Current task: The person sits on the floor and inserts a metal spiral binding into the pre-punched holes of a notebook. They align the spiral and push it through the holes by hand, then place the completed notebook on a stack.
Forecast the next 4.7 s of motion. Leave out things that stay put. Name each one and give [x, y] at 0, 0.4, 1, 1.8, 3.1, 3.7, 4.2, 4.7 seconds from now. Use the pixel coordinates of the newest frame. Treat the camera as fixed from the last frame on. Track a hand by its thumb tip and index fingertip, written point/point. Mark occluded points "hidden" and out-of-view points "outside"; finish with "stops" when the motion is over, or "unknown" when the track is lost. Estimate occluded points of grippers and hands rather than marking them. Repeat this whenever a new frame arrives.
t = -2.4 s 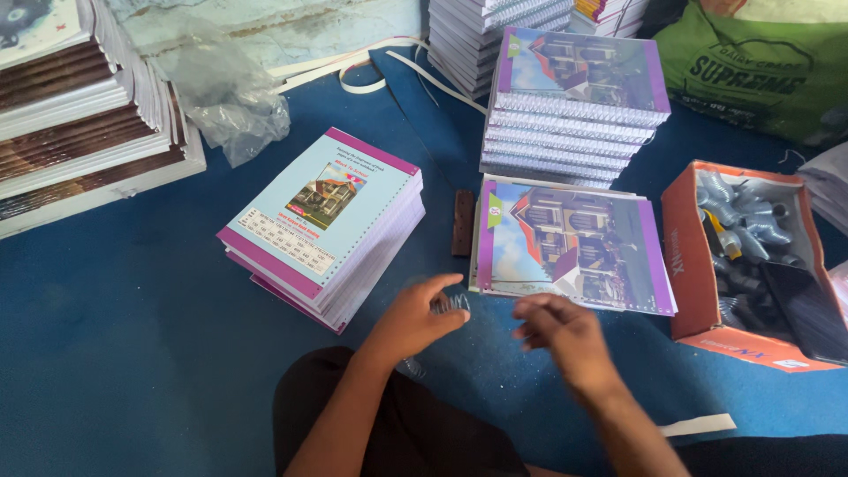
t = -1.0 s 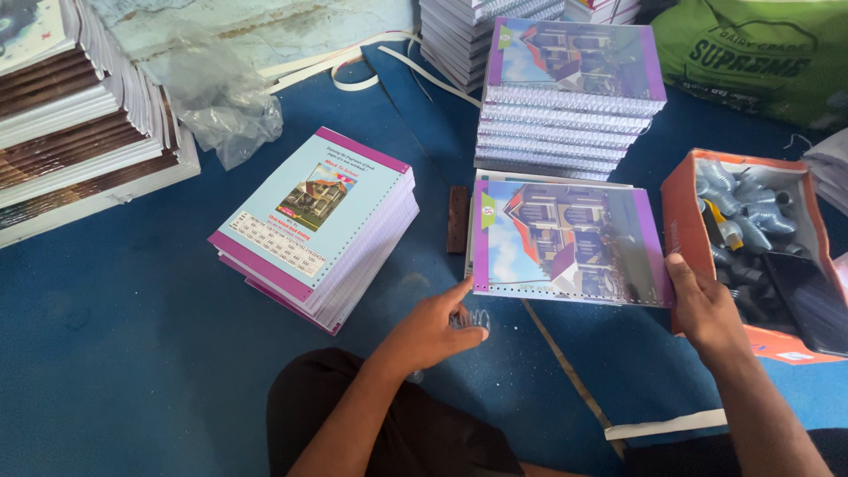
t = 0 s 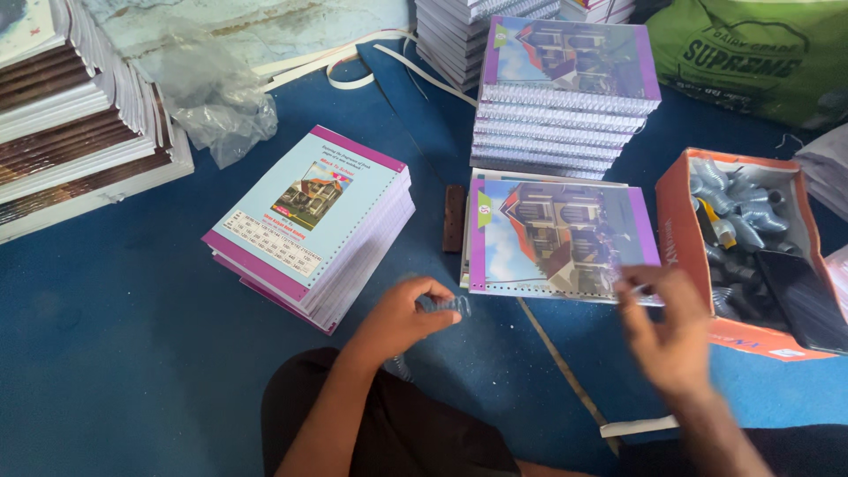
spiral binding coil: [437, 307] [430, 303] [435, 291] [442, 306] [433, 314] [423, 319] [437, 290] [419, 325]
left hand: [457, 317]/[449, 305] [455, 314]/[453, 303] [461, 291]/[449, 287] [461, 272]/[466, 294] [462, 275]/[468, 295] [454, 297]/[451, 272] [456, 284]/[450, 269] [450, 284]/[448, 272]
right hand: [623, 289]/[629, 274] [473, 329]/[473, 315] [476, 301]/[465, 304] [478, 298]/[469, 301] [478, 284]/[459, 299] [475, 277]/[462, 300] [467, 286]/[465, 290] [465, 291]/[460, 297]

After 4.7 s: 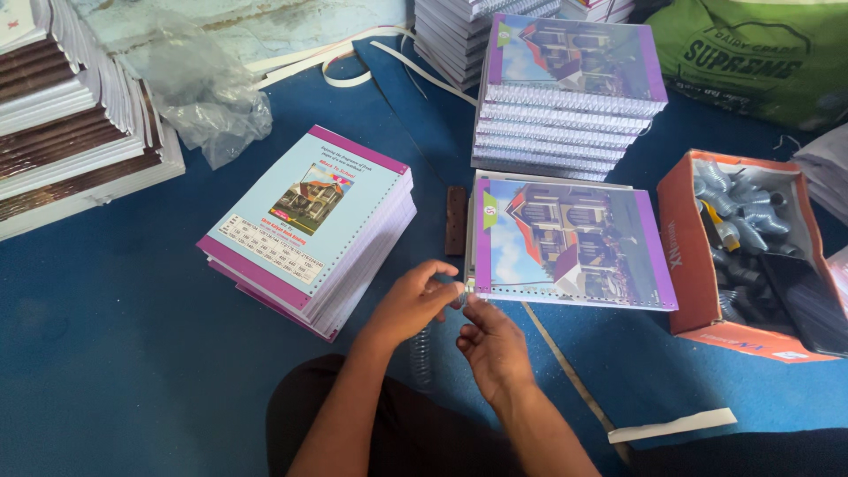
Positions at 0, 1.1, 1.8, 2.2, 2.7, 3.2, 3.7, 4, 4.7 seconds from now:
spiral binding coil: [427, 331] [460, 301] [461, 297] [450, 294] [449, 290] [461, 296] [451, 299] stops
left hand: [460, 289]/[456, 276] [469, 283]/[463, 279] [462, 307]/[457, 272] [466, 308]/[458, 264] [465, 302]/[457, 270] [465, 299]/[458, 276] [469, 314]/[460, 271] [461, 282]/[453, 268] [469, 312]/[458, 271]
right hand: [475, 297]/[469, 303] [489, 288]/[470, 292] [484, 288]/[474, 296] [483, 290]/[472, 299] [499, 289]/[480, 297] [500, 286]/[478, 304] [489, 286]/[478, 295] [483, 298]/[485, 293] [506, 285]/[485, 296]

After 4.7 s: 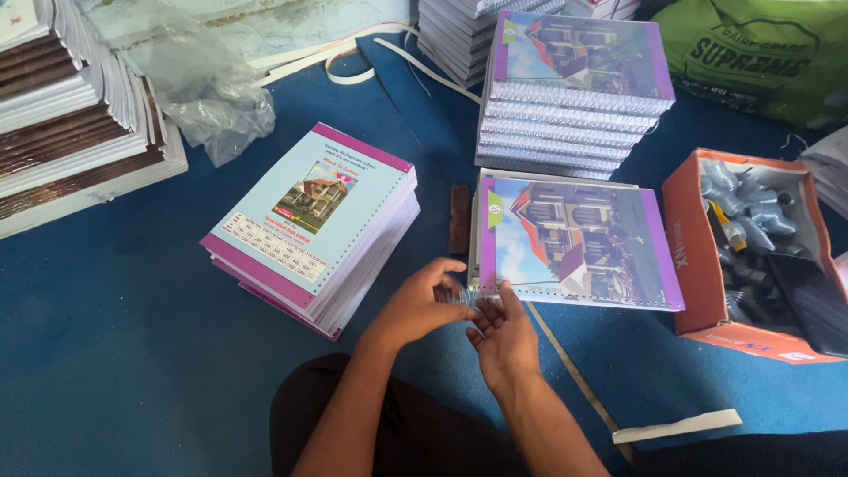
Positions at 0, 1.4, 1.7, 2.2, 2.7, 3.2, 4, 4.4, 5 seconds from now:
left hand: [471, 312]/[459, 270] [468, 287]/[456, 268] [469, 308]/[460, 262] [467, 315]/[460, 288] [468, 316]/[459, 286] [467, 317]/[457, 282] [470, 307]/[462, 294] stops

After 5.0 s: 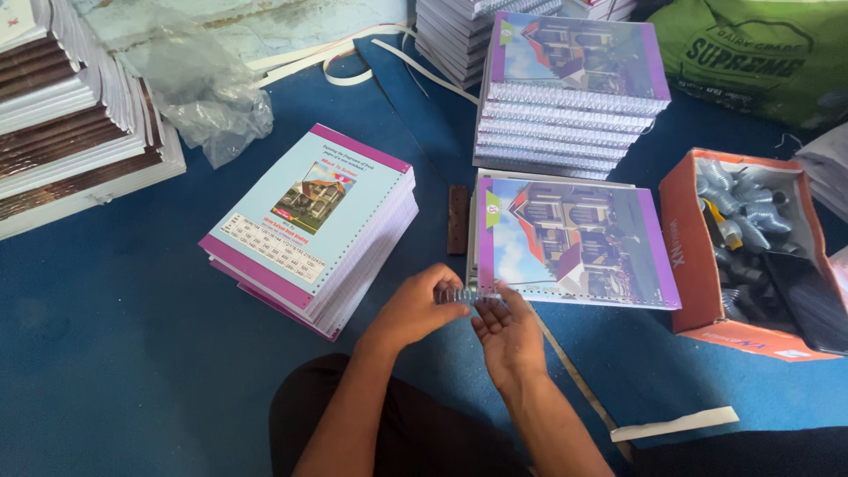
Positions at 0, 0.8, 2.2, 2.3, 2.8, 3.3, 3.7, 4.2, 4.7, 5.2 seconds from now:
spiral binding coil: [450, 295] [442, 321] [458, 298] [458, 295] [480, 295] [454, 289] [453, 295] [444, 296] [444, 297] [454, 296]
left hand: [468, 311]/[458, 291] [472, 299]/[456, 297] [473, 309]/[463, 293] [472, 301]/[465, 301] [477, 294]/[457, 313] [480, 301]/[471, 287] [479, 286]/[474, 291] [480, 282]/[468, 290] [476, 296]/[452, 286] [475, 275]/[475, 290]
right hand: [504, 289]/[496, 289] [501, 289]/[502, 287] [528, 285]/[503, 297] [520, 287]/[506, 285] [510, 277]/[500, 288] [513, 283]/[506, 295] [510, 296]/[512, 293] [529, 290]/[512, 292] [534, 283]/[511, 296] [522, 293]/[519, 286]

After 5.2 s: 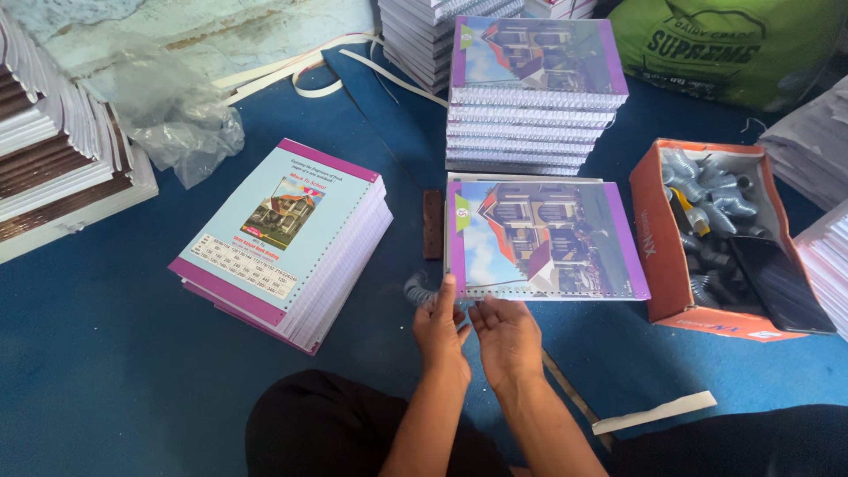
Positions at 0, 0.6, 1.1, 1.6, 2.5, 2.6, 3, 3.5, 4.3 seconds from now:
left hand: [449, 278]/[452, 293] [456, 286]/[440, 292] [455, 289]/[428, 292] [444, 291]/[436, 289] [455, 292]/[430, 289] [456, 287]/[436, 290] [452, 293]/[429, 290] [453, 297]/[440, 289] [452, 285]/[452, 292]
right hand: [497, 293]/[495, 286] [489, 297]/[490, 291] [494, 296]/[488, 292] [511, 287]/[492, 294] [513, 287]/[494, 288] [501, 296]/[497, 290] [497, 290]/[491, 292] [496, 289]/[491, 299] [523, 294]/[501, 292]

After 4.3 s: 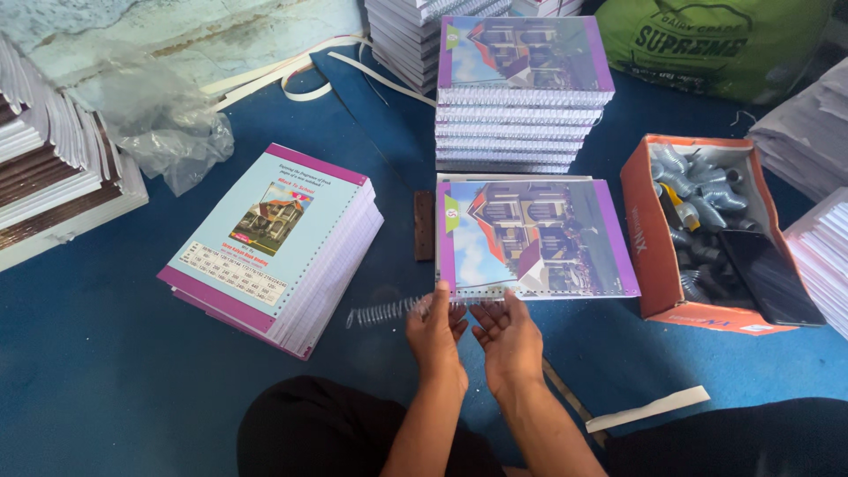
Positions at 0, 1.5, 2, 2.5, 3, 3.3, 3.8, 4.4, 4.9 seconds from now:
spiral binding coil: [421, 305] [434, 300] [426, 302] [424, 304] [431, 297] [437, 297] [437, 296] [434, 296] [431, 302]
left hand: [443, 286]/[444, 292] [436, 293]/[439, 288] [438, 284]/[445, 291] [446, 303]/[428, 293] [439, 294]/[433, 287] [452, 291]/[435, 293] stops
right hand: [515, 293]/[494, 291] [489, 292]/[488, 293] [517, 295]/[494, 291] [517, 282]/[497, 305] [498, 290]/[497, 291] [518, 288]/[498, 286] [510, 289]/[497, 284] [491, 301]/[491, 290] [508, 284]/[491, 297]

